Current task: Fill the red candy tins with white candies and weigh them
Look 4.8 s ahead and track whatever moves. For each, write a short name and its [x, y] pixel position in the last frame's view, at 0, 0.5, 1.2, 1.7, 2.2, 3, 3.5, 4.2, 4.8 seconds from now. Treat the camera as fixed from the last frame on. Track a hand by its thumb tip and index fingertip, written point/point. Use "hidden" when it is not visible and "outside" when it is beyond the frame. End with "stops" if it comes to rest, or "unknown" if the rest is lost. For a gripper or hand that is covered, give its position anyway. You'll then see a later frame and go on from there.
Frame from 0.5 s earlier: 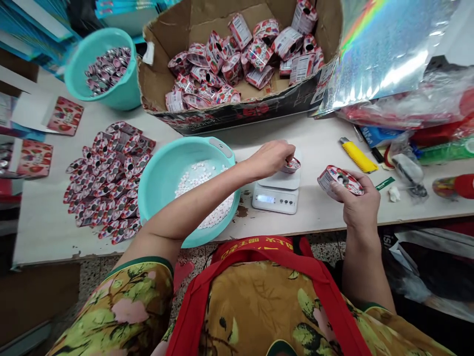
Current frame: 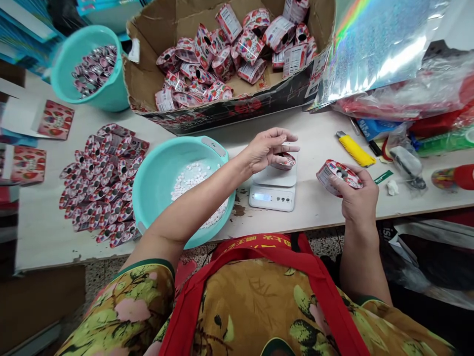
red strawberry-print candy tin: [282, 160] [282, 160] [280, 160] [282, 153] [135, 139] [142, 148] [142, 148] hidden hidden
red strawberry-print candy tin: [338, 177] [344, 176] [337, 175] [328, 165] [280, 161] [280, 161] [235, 143] [153, 142] [144, 147]
left hand: [295, 134]/[290, 136] [208, 188]/[203, 187] [259, 165]/[266, 166] [263, 153]/[265, 156] [138, 136]/[132, 144] [202, 189]/[204, 186] [211, 149]/[214, 134] [157, 145]/[146, 136] [202, 207]/[204, 198]
right hand: [329, 177]/[341, 166] [334, 175]/[348, 164] [328, 175]/[341, 164] [315, 166]/[331, 151] [293, 162]/[304, 143] [300, 171]/[312, 155] [236, 164]/[240, 132] [217, 100]/[216, 98] [237, 131]/[246, 111]

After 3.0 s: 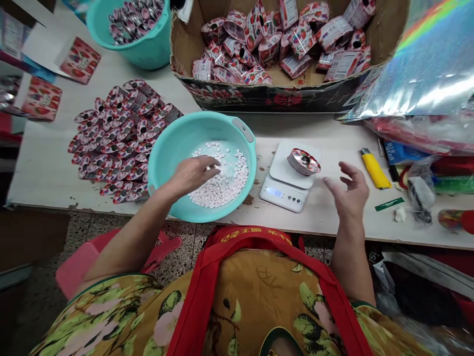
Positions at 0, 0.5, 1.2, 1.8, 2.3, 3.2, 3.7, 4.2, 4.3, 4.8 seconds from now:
red strawberry-print candy tin: [304, 162] [268, 133] [180, 111] [174, 114] stops
red strawberry-print candy tin: hidden hidden hidden [294, 105] [224, 170] [237, 157] [220, 166] stops
handful of white candies: hidden hidden hidden hidden hidden [197, 168] [191, 158] [195, 160] stops
left hand: [221, 169]/[222, 167] [250, 131]/[255, 117] [183, 115]/[175, 103] [214, 188]/[217, 179] unknown
right hand: [321, 177]/[337, 164] [269, 152]/[283, 122] [256, 86]/[256, 83] [283, 121]/[295, 103] [217, 177]/[226, 164] [223, 172]/[228, 150] [213, 174]/[211, 161] [210, 174]/[213, 163] stops

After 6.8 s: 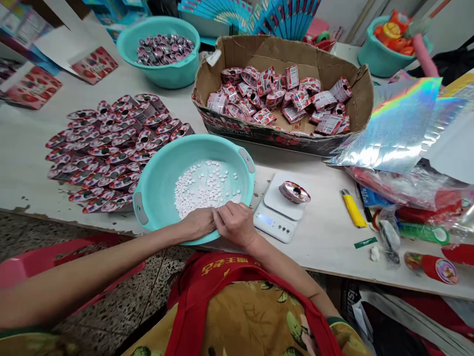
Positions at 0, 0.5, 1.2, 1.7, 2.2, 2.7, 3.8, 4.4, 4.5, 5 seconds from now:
red strawberry-print candy tin: hidden [325, 128] [295, 143] [208, 190] [213, 187] [213, 185] [208, 199] [224, 191] [224, 194] [208, 199]
handful of white candies: hidden [198, 207] [180, 189] [181, 185] [192, 185] [196, 181] hidden [186, 207] [182, 200] [183, 196]
left hand: [218, 220]/[214, 227] [210, 192]/[206, 200] [174, 177]/[177, 184] [161, 149]/[178, 166] [182, 148]/[186, 164] [188, 145]/[195, 159] [201, 198]/[200, 191] [199, 190]/[197, 195] [181, 175]/[184, 188] [154, 159]/[180, 184]
right hand: [213, 212]/[221, 219] [320, 121]/[334, 110] [287, 150]/[296, 127] [201, 201]/[200, 189] [202, 196]/[204, 184] [204, 195]/[206, 184] [203, 204]/[207, 192] [213, 200]/[222, 184] [212, 203]/[220, 188] [194, 208]/[196, 195]

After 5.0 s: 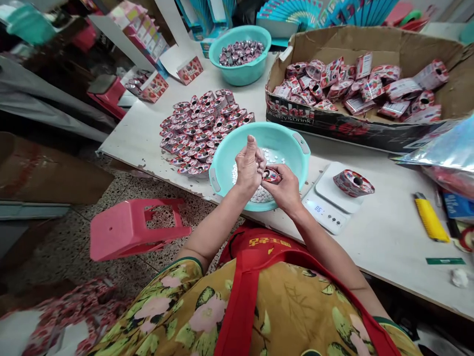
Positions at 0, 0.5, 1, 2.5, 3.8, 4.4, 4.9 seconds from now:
red strawberry-print candy tin: [353, 183] [353, 183] [353, 183] [356, 148] [247, 121] stops
red strawberry-print candy tin: [271, 176] [337, 200] [403, 241] [395, 211] [346, 181] [348, 170] [273, 168]
handful of white candies: [261, 165] [244, 170] [253, 172] hidden [247, 168] [258, 160] [267, 152]
left hand: [251, 131]/[258, 156] [254, 157]/[250, 160] [262, 160]/[260, 163] [336, 148]/[336, 154] [250, 149]/[252, 155] [258, 138]/[260, 152] [259, 119]/[267, 140]
right hand: [261, 180]/[263, 170] [325, 200]/[337, 186] [401, 235]/[418, 238] [389, 203]/[405, 198] [394, 212]/[390, 211] [337, 170]/[350, 162] [267, 172]/[268, 160]

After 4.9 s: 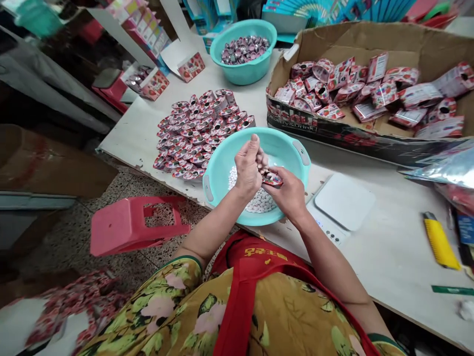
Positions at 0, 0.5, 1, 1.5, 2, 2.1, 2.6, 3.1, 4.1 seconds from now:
red strawberry-print candy tin: [270, 178] [273, 177] [269, 177] [275, 178] [280, 183] [312, 191] [347, 206] [347, 206] [358, 196]
handful of white candies: [261, 164] hidden hidden hidden hidden hidden [240, 182] [256, 182] [298, 181]
left hand: [254, 129]/[262, 151] [266, 135]/[265, 150] [255, 134]/[259, 149] [246, 159]/[245, 164] [263, 167]/[264, 170] [252, 163]/[253, 166] [245, 167]/[248, 171] [277, 173]/[277, 172] [319, 163]/[309, 177]
right hand: [263, 183]/[265, 170] [265, 182]/[267, 170] [258, 184]/[261, 172] [265, 186]/[271, 173] [274, 190]/[281, 177] [301, 197]/[313, 183] [383, 229]/[400, 223] [406, 267]/[415, 267] [348, 200]/[361, 194]

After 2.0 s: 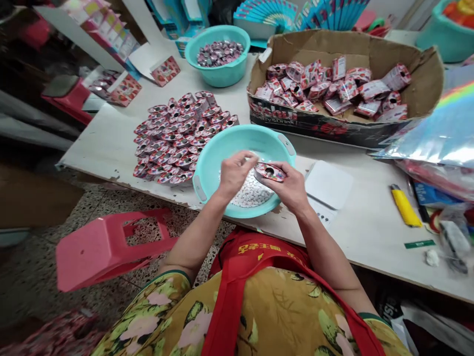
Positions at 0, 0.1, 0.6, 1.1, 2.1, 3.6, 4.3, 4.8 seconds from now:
red strawberry-print candy tin: [270, 172] [300, 175] [330, 187] [330, 187] [338, 176] [157, 191] [162, 172] [160, 164]
handful of white candies: hidden hidden [231, 177] [247, 174] [287, 167] hidden hidden hidden
left hand: [252, 158]/[253, 161] [241, 156]/[243, 159] [234, 162]/[238, 165] [266, 163]/[266, 162] [303, 148]/[296, 162] [153, 197]/[149, 198] [157, 177]/[160, 175] [154, 167]/[158, 165]
right hand: [266, 179]/[271, 165] [291, 181]/[300, 167] [361, 199]/[373, 193] [382, 229]/[388, 228] [331, 179]/[340, 173] [215, 241]/[197, 232] [181, 179]/[201, 164] unknown

